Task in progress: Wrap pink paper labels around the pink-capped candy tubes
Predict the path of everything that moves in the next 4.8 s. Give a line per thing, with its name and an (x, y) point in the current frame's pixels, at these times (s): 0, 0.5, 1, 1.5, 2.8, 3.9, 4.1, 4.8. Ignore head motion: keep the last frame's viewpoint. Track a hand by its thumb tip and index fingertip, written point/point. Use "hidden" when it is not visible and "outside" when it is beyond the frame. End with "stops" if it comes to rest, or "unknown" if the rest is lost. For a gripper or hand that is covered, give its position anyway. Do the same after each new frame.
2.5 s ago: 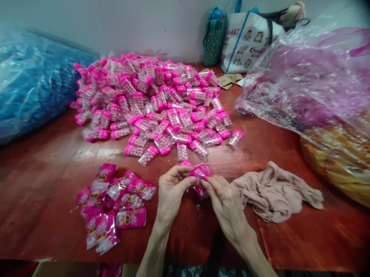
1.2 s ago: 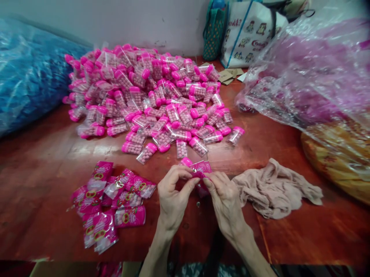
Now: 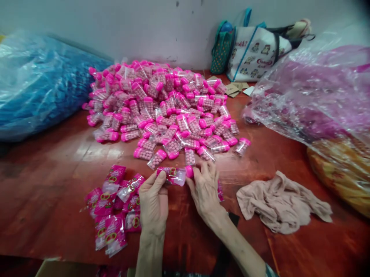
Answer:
pink printed label sleeve: (171, 175) (158, 164) (148, 168) (156, 165) (170, 161) (171, 152) (170, 150) (173, 153)
pink-capped candy tube: (190, 172) (174, 164) (167, 171) (181, 169) (193, 167) (186, 168) stops
left hand: (166, 172)/(163, 171) (152, 161)/(152, 159) (141, 164)/(136, 166) (150, 163)/(144, 164) (163, 156)/(163, 157) (174, 157)/(183, 157) (172, 155)/(184, 155) (178, 160)/(188, 166)
right hand: (188, 175)/(189, 173) (170, 180)/(162, 172) (168, 175)/(172, 173) (181, 172)/(184, 163) (191, 171)/(193, 162) (185, 176)/(185, 163) (183, 178)/(183, 167) (184, 180)/(181, 168)

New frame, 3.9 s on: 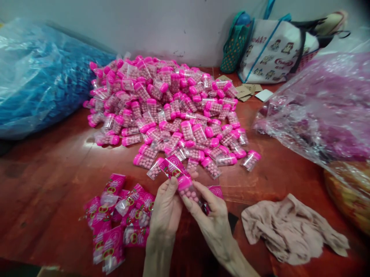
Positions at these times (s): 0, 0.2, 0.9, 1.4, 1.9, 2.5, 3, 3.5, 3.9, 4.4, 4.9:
pink printed label sleeve: (174, 169) (174, 169) (176, 172) (176, 167) (185, 171) (203, 179) (205, 187) (205, 180) (200, 181) (192, 179) (187, 174)
pink-capped candy tube: (190, 192) (188, 192) (189, 196) (188, 192) (191, 194) (198, 205) (199, 212) (202, 204) (196, 205) (194, 201) (195, 193)
left hand: (178, 177)/(188, 175) (176, 176)/(189, 174) (182, 183)/(192, 189) (182, 180)/(187, 185) (195, 186)/(204, 184) (200, 195)/(205, 200) (196, 198)/(200, 209) (199, 193)/(201, 192) (190, 192)/(191, 188) (189, 186)/(187, 184) (188, 187)/(194, 189)
right hand: (189, 199)/(189, 183) (186, 201)/(187, 186) (188, 205)/(185, 190) (184, 200)/(185, 195) (190, 199)/(191, 209) (208, 190)/(203, 187) (205, 196)/(196, 203) (210, 185)/(199, 190) (194, 196)/(189, 197) (194, 197)/(194, 188) (195, 198)/(195, 210)

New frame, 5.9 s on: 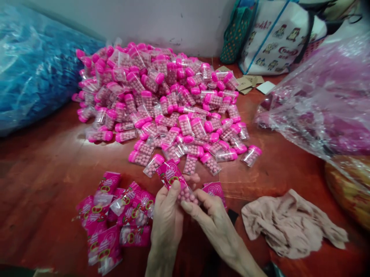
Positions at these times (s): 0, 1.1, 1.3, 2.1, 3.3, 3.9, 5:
pink printed label sleeve: (172, 177) (183, 181) (180, 180) (172, 176) (108, 208) (90, 238) (90, 238)
pink-capped candy tube: (182, 192) (187, 187) (182, 182) (175, 181) (108, 208) (90, 238) (90, 238)
pink printed label sleeve: (214, 192) (214, 192) (214, 192) (214, 192) (214, 192) (214, 192) (216, 200)
left hand: (178, 180)/(186, 177) (188, 192)/(197, 184) (184, 189)/(196, 185) (181, 185)/(188, 182) (131, 210)/(133, 202) (246, 232)/(257, 224) (210, 202)/(207, 194)
right hand: (187, 204)/(186, 210) (193, 200)/(189, 210) (187, 200)/(186, 213) (182, 203)/(178, 208) (191, 199)/(189, 212) (271, 227)/(267, 210) (223, 196)/(222, 204)

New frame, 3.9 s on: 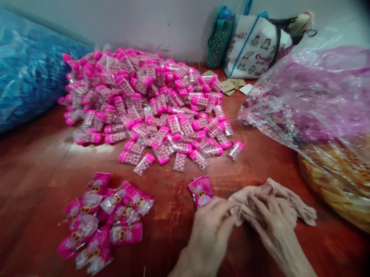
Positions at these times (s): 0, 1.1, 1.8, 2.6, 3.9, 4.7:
pink printed label sleeve: (201, 192) (203, 192) (208, 191) (203, 196) (185, 188) (165, 179)
pink-capped candy tube: (198, 159) (198, 159) (198, 159) (198, 159) (198, 159) (201, 183)
left hand: (229, 216)/(238, 208) (198, 195)/(196, 187) (209, 192)/(209, 185) (205, 192)/(200, 193) (180, 182)/(181, 183) (160, 177)/(158, 176)
right hand: (252, 211)/(250, 198) (210, 188)/(210, 196) (221, 194)/(213, 198) (208, 199)/(208, 216) (202, 185)/(199, 195) (201, 190)/(206, 188)

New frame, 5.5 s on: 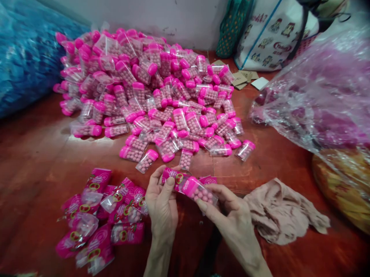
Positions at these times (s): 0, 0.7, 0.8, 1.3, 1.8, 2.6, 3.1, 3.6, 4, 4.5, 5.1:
pink printed label sleeve: (175, 180) (176, 176) (175, 175) (177, 179) (187, 173) (188, 171) (209, 175) (217, 171) (222, 170) (220, 176) (221, 173)
pink-capped candy tube: (199, 192) (198, 190) (198, 189) (200, 199) (205, 193) (204, 192) (207, 198) (206, 191) stops
left hand: (173, 176)/(167, 169) (184, 181)/(184, 170) (184, 179)/(187, 170) (185, 194)/(195, 185) (197, 186)/(200, 182) (199, 186)/(203, 182) (205, 191)/(207, 187) (209, 191)/(210, 198) stops
right hand: (201, 202)/(201, 193) (199, 199)/(200, 188) (199, 199)/(200, 187) (200, 207)/(203, 191) (203, 203)/(208, 186) (200, 202)/(205, 190) (212, 189)/(209, 179) unknown

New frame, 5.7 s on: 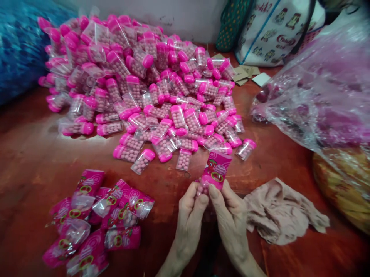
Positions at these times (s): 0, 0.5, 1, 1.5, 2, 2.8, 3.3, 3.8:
pink printed label sleeve: (215, 170) (199, 176) (199, 177) (196, 179) (206, 180) (202, 184) (198, 190) (198, 187)
pink-capped candy tube: (206, 190) (202, 205) (206, 205) (206, 207) (213, 207) (212, 207) (209, 212) (208, 206)
left hand: (205, 192)/(209, 201) (202, 188)/(206, 192) (203, 190)/(209, 195) (201, 192)/(208, 194) (191, 183)/(188, 166) (191, 180)/(191, 173) (187, 177)/(186, 188) (185, 176)/(186, 184)
right hand: (211, 188)/(203, 184) (208, 205)/(195, 196) (211, 207)/(198, 207) (208, 204)/(198, 207) (211, 195)/(206, 207) (208, 195)/(208, 210) (204, 202)/(205, 218) (203, 198)/(204, 213)

